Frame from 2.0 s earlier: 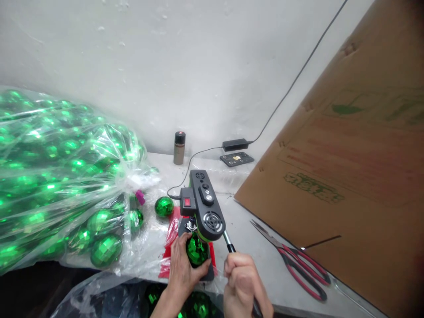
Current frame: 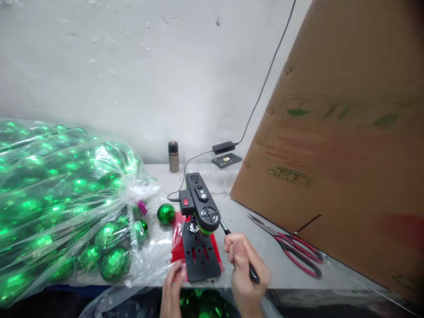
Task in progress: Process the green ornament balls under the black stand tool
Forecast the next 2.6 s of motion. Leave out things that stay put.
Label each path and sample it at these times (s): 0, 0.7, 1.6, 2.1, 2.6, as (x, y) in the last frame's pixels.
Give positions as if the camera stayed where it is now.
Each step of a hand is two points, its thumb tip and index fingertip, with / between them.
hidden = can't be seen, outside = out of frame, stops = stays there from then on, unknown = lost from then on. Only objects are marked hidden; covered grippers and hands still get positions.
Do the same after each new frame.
green faceted ornament ball: (166, 214) (170, 231) (183, 275) (204, 301) (220, 307)
black lever handle of the stand tool: (245, 261) (243, 263) (242, 252) stops
left hand: (188, 289)/(182, 268) (177, 233)/(161, 219) (189, 285)/(170, 262) (201, 316)/(193, 281) outside/(198, 281)

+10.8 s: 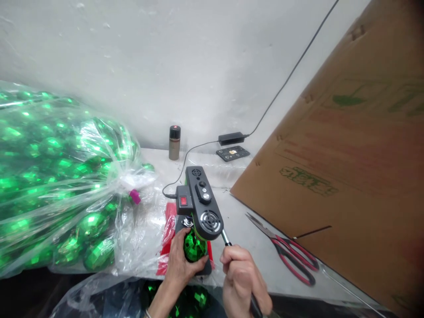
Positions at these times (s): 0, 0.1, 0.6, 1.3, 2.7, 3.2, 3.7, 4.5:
green faceted ornament ball: hidden hidden hidden hidden (139, 190) (164, 228) (166, 240) (175, 236)
black lever handle of the stand tool: (243, 282) (243, 282) (242, 282) (234, 278) hidden (250, 272) (251, 276) (252, 273)
left hand: (202, 254)/(189, 230) (202, 254)/(189, 230) (202, 254)/(189, 230) (200, 255)/(189, 230) (144, 190)/(137, 186) (157, 221)/(161, 215) (157, 229)/(165, 225) (170, 232)/(167, 227)

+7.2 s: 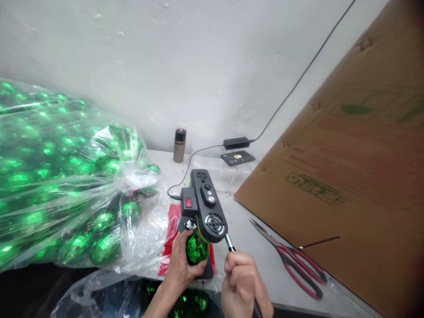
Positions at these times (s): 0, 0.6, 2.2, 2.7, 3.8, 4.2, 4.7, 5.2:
green faceted ornament ball: hidden hidden (161, 207) (182, 240) (181, 240) (183, 240) (194, 246) (195, 247)
black lever handle of the stand tool: (245, 284) (236, 284) (252, 279) (255, 278) (254, 283) (256, 280) (255, 282) (251, 285)
left hand: (199, 259)/(191, 233) (199, 258)/(192, 232) (166, 206)/(153, 195) (185, 244)/(173, 228) (183, 242)/(177, 226) (184, 243)/(177, 227) (200, 255)/(189, 229) (202, 256)/(189, 229)
right hand: (243, 267)/(228, 288) (240, 269)/(223, 289) (245, 248)/(230, 271) (243, 247)/(235, 277) (243, 253)/(232, 278) (247, 254)/(233, 279) (242, 255)/(232, 278) (240, 261)/(226, 284)

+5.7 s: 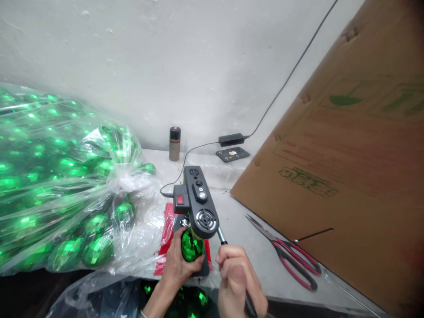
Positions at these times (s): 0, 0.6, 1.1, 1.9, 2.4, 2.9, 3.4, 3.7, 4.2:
green faceted ornament ball: (192, 245) (192, 245) (194, 243) (193, 243) (190, 256) hidden hidden hidden hidden
green faceted ornament ball: (125, 212) (125, 212) (125, 212) (125, 212) (125, 212) (128, 209) (132, 205) (145, 223) (184, 241)
black lever handle of the stand tool: (238, 280) (238, 281) (237, 281) (229, 283) (244, 272) (240, 273) (237, 274) (242, 274) (243, 275)
left hand: (198, 255)/(186, 228) (198, 254)/(186, 228) (197, 254)/(186, 228) (198, 251)/(187, 226) (195, 272)/(183, 242) (143, 202)/(144, 191) (138, 208)/(129, 195) (141, 218)/(142, 209) (187, 251)/(177, 226)
right hand: (233, 261)/(218, 281) (233, 261)/(218, 283) (236, 260)/(219, 284) (232, 265)/(214, 284) (240, 243)/(227, 274) unknown

